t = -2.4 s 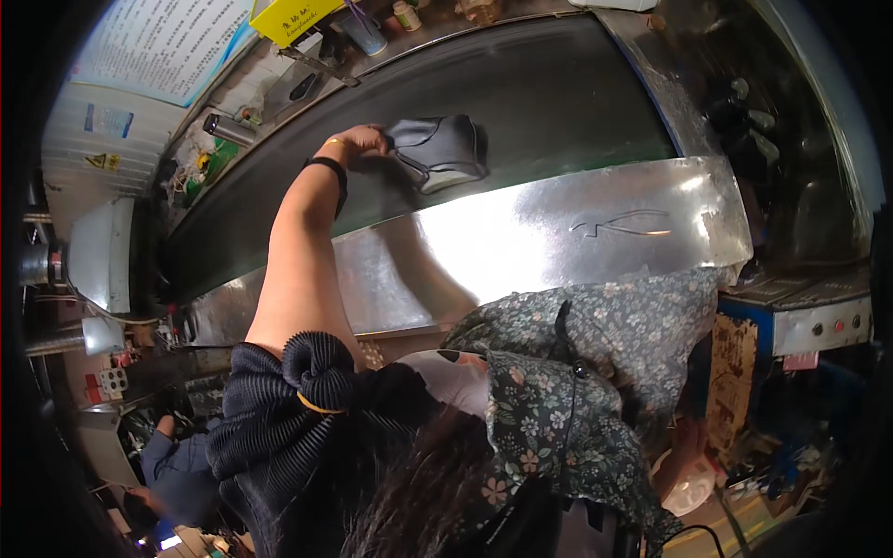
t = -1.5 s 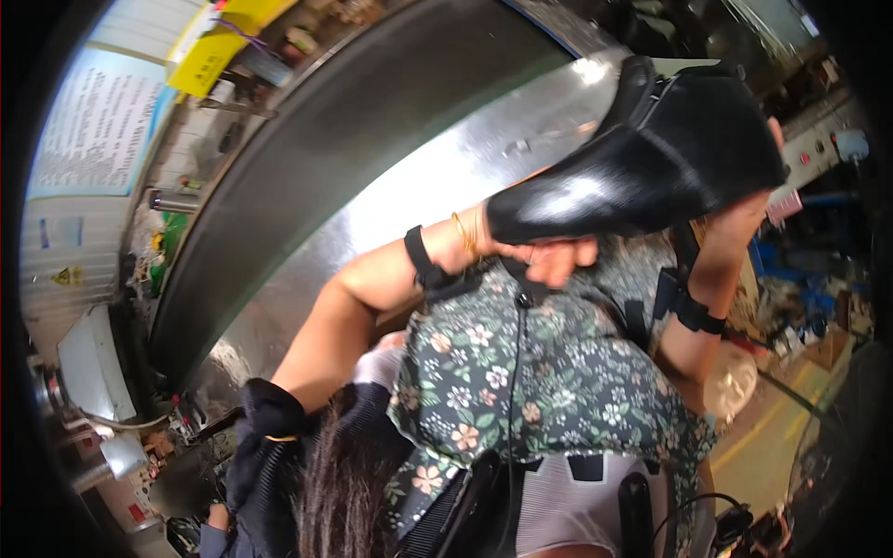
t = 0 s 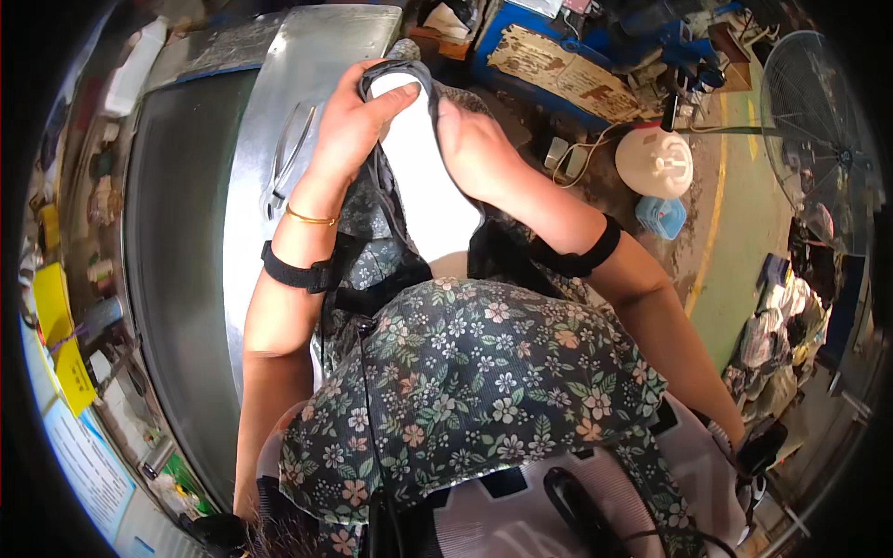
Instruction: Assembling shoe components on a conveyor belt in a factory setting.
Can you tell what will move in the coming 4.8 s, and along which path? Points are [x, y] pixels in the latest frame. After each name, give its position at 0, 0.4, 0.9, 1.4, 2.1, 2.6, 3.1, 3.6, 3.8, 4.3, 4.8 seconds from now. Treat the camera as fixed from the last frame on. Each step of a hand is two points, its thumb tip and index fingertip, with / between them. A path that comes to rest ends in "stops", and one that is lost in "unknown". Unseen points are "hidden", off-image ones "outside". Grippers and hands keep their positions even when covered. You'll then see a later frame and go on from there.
black leather shoe with white insole: [423, 174] [440, 172] [371, 179] [368, 193] [404, 198] [478, 179] [502, 166] outside outside outside outside
left hand: [416, 91]/[399, 69] [437, 94]/[415, 64] [343, 99]/[332, 119] [301, 92]/[346, 72] [412, 91]/[415, 65] [513, 166]/[487, 83] [318, 139]/[307, 123] [299, 2]/[257, 1] outside [261, 178]/[251, 158] [250, 276]/[223, 265]
right hand: [436, 109]/[435, 114] [463, 171]/[463, 130] [379, 136]/[396, 112] [406, 178]/[412, 116] [434, 57]/[397, 67] [546, 41]/[486, 46] [594, 183]/[567, 176] outside outside [484, 88]/[478, 83] [288, 179]/[262, 160]

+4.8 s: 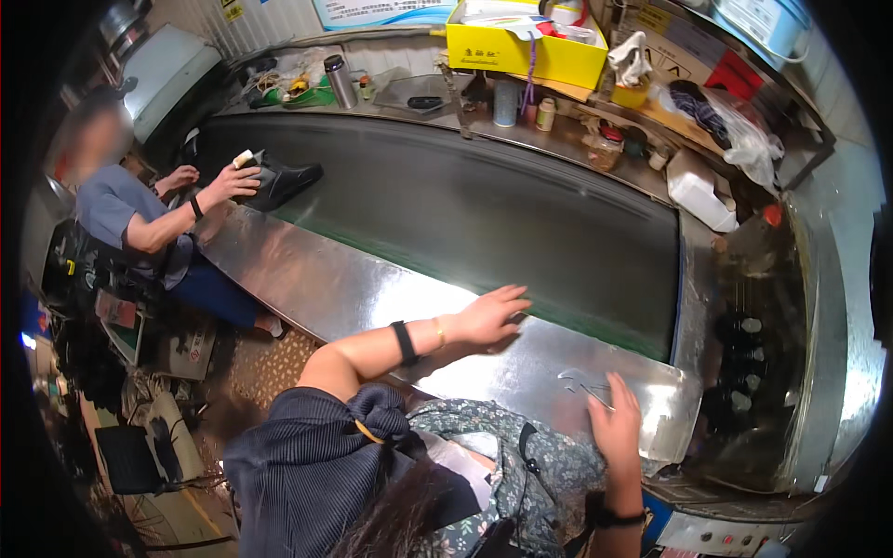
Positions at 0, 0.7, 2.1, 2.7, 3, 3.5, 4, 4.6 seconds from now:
left hand: [513, 329]/[528, 301] [570, 301]/[579, 279] unknown
right hand: [593, 401]/[611, 376] [556, 365]/[574, 333] [569, 355]/[579, 332] stops

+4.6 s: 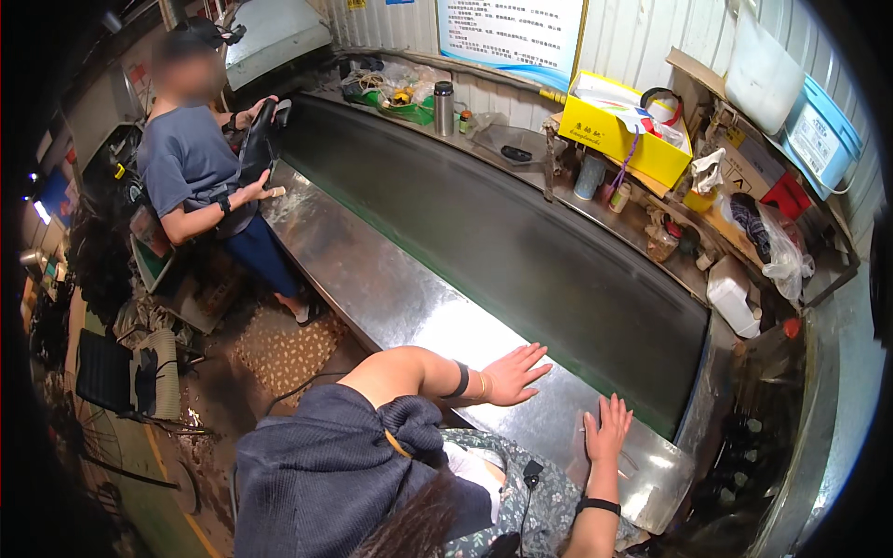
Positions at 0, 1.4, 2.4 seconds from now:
black leather shoe on a last: [257, 148] [257, 148] [383, 259]
left hand: [535, 391]/[549, 363] [536, 391]/[551, 365] [395, 229]/[384, 204]
right hand: [588, 417]/[604, 400] [593, 419]/[609, 402] [580, 505]/[587, 500]

